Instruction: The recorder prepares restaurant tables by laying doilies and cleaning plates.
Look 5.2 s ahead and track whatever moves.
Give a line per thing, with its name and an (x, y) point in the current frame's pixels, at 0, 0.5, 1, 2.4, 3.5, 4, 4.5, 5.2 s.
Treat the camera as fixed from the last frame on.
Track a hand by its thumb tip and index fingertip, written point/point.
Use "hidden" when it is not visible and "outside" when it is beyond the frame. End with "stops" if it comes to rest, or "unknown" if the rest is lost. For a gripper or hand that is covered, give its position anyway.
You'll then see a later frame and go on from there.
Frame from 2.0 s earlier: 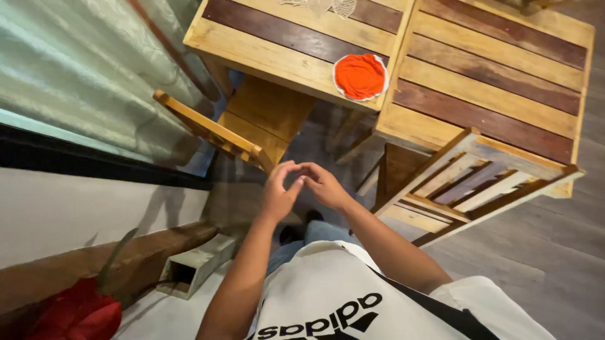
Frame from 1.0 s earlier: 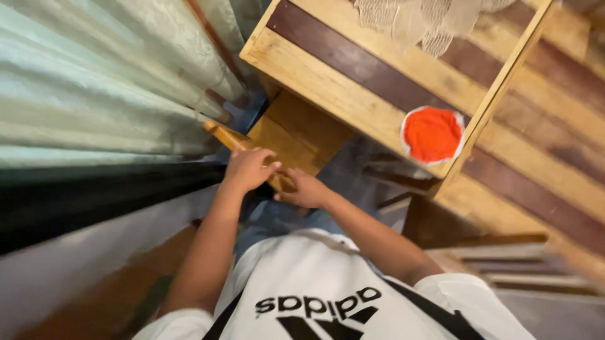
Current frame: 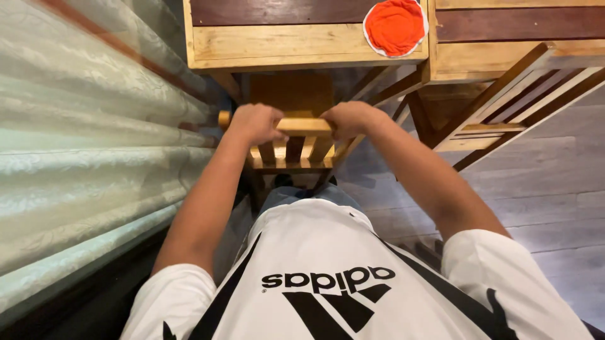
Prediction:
wooden slat-back chair: (291, 146) (299, 111) (296, 100) (295, 84) (297, 89) stops
round orange cloth with white trim: (395, 26) (395, 26) (395, 26) (395, 26) (395, 26) (397, 25) (399, 18) (378, 74)
left hand: (286, 141)/(277, 126) (294, 81)/(285, 57) (292, 63)/(284, 37) (291, 44)/(283, 19) (343, 48)/(343, 14) (401, 54)/(400, 35) (405, 36)/(405, 20) (380, 91)/(388, 79)
right hand: (334, 142)/(323, 131) (342, 82)/(334, 58) (331, 66)/(330, 34) (322, 49)/(332, 16) (343, 24)/outside (399, 47)/(405, 26) (406, 30)/(406, 14) (376, 81)/(380, 70)

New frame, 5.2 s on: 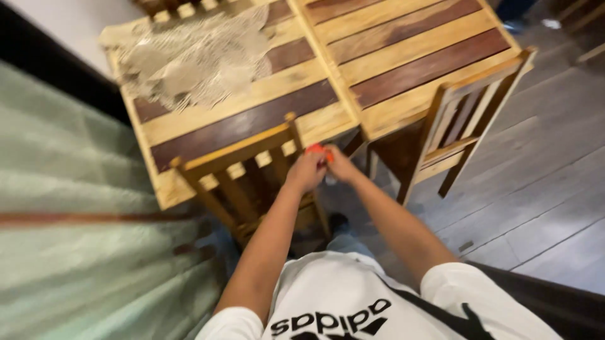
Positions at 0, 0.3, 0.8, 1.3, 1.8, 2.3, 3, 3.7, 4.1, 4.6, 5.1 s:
wooden slat-back chair: (260, 189) (260, 189) (255, 192) (252, 196) (249, 200) (249, 194) (257, 194) (261, 194) (263, 193) (250, 189) (250, 189)
round orange cloth with white trim: (320, 154) (263, 125) (207, 162) (240, 156) (198, 167) (271, 154) (291, 167) (249, 148) (244, 144) (242, 88) (254, 100)
left hand: (325, 171)/(327, 158) (265, 155)/(261, 137) (184, 172)/(165, 161) (181, 173)/(163, 161) (180, 174)/(163, 160) (213, 169)/(184, 148) (269, 161)/(260, 140) (256, 157)/(234, 145) (254, 151)/(235, 140) (237, 112)/(223, 97) (243, 101)/(224, 79)
right hand: (324, 157)/(323, 146) (270, 138)/(270, 122) (203, 177)/(197, 165) (244, 164)/(234, 141) (207, 180)/(190, 159) (285, 166)/(270, 150) (302, 188)/(291, 169) (255, 157)/(253, 141) (246, 152)/(251, 142) (240, 94)/(242, 86) (249, 131)/(250, 123)

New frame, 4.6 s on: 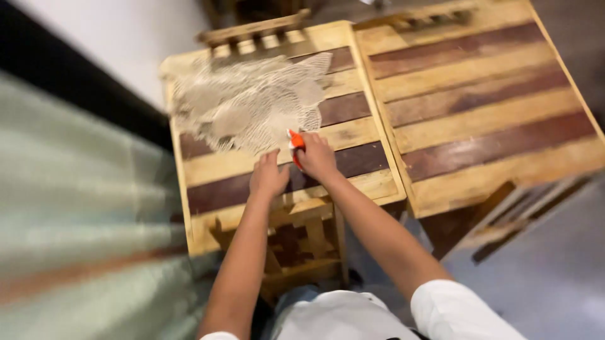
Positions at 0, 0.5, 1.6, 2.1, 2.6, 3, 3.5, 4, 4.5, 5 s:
round orange cloth with white trim: (298, 147) (306, 154) (328, 170) (330, 176) stops
beige flower-shaped lace doily: (260, 99) (252, 96) (262, 118) (326, 102) (425, 214) (438, 265) (497, 282) outside (519, 139) (492, 125)
left hand: (287, 167)/(276, 148) (294, 151)/(279, 127) (279, 153)/(280, 151) (281, 140)/(284, 122) (388, 223)/(386, 204) (355, 248)/(359, 234) (393, 249)/(401, 245) (557, 122)/(548, 91) (499, 174)/(478, 164) (481, 157)/(473, 132)
right hand: (294, 150)/(297, 140) (294, 183)/(296, 172) (312, 166)/(318, 147) (351, 138)/(358, 120) (524, 166)/(470, 153) (526, 255)/(517, 238) (599, 305)/(589, 282) outside (538, 175)/(549, 156) (509, 137)/(520, 119)

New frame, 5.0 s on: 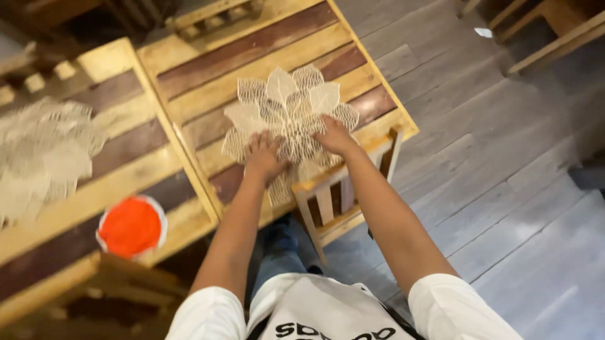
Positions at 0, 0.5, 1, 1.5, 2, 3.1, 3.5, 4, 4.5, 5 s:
beige flower-shaped lace doily: (291, 125) (301, 74) (310, 46) (310, 38) (310, 35) (316, 48) stops
left hand: (289, 160)/(279, 135) (297, 96)/(287, 73) (310, 62)/(296, 41) (312, 55)/(297, 38) (316, 69)/(307, 52) (359, 312)/(327, 254) outside/(273, 317) outside (55, 268)/(40, 257) (60, 194)/(48, 185)
right hand: (311, 133)/(324, 110) (309, 93)/(324, 77) (319, 56)/(332, 42) (319, 47)/(330, 34) (324, 85)/(331, 75) (339, 258)/(311, 215) (255, 249)/(233, 263) (175, 313)/(137, 328) (157, 173)/(142, 175) (114, 129)/(122, 128)

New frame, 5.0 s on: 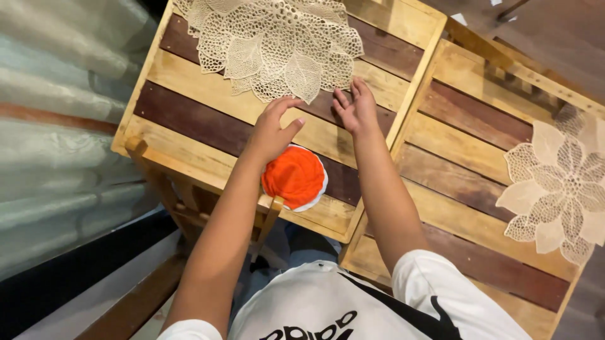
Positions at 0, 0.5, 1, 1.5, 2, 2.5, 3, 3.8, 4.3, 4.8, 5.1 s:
beige flower-shaped lace doily: (276, 40) (266, 49) (340, 207) (379, 324) (601, 300) (527, 247) (520, 244) (520, 251) (536, 270) (527, 265) (527, 265)
left hand: (302, 122)/(300, 103) (280, 124)/(265, 88) (219, 319)/outside outside outside (495, 291)/(500, 294) (490, 301)/(491, 297) (471, 301)/(504, 282) (509, 313)/(521, 289) outside (331, 323)/(322, 293)
right hand: (359, 80)/(356, 76) (297, 98)/(300, 104) (398, 299)/(425, 283) outside outside (569, 317)/(582, 310) (549, 316)/(560, 316) (516, 303)/(540, 293) (578, 327)/(575, 318) (492, 326)/(474, 284) (352, 333)/(315, 301)

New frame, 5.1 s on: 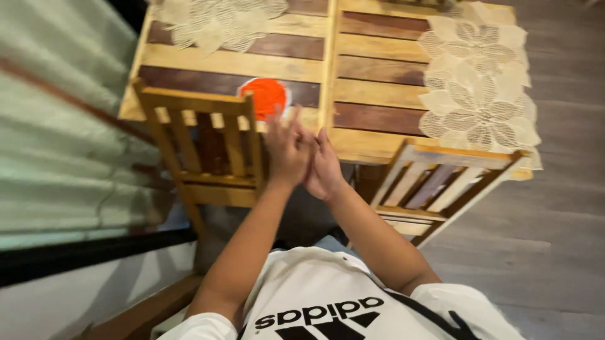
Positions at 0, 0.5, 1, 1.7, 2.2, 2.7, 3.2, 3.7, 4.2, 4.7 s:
beige flower-shaped lace doily: (222, 17) (222, 17) (222, 17) (229, 30) (328, 24) (320, 139) (435, 11) (380, 66) (372, 71) (386, 49)
left hand: (311, 135)/(296, 109) (219, 150)/(212, 137) (233, 51)/(227, 40) (238, 39)/(233, 34) (249, 53)/(250, 24) (282, 93)/(274, 84) outside (362, 87)/(364, 68) (373, 94)/(363, 67) (387, 76)/(378, 51)
right hand: (326, 129)/(294, 122) (300, 121)/(292, 117) (290, 44)/(290, 43) (256, 35)/(262, 31) (322, 18)/(310, 3) (394, 126)/(385, 125) (460, 33)/(467, 15) (424, 104)/(426, 112) (427, 63)/(449, 53) (454, 32)/(460, 21)

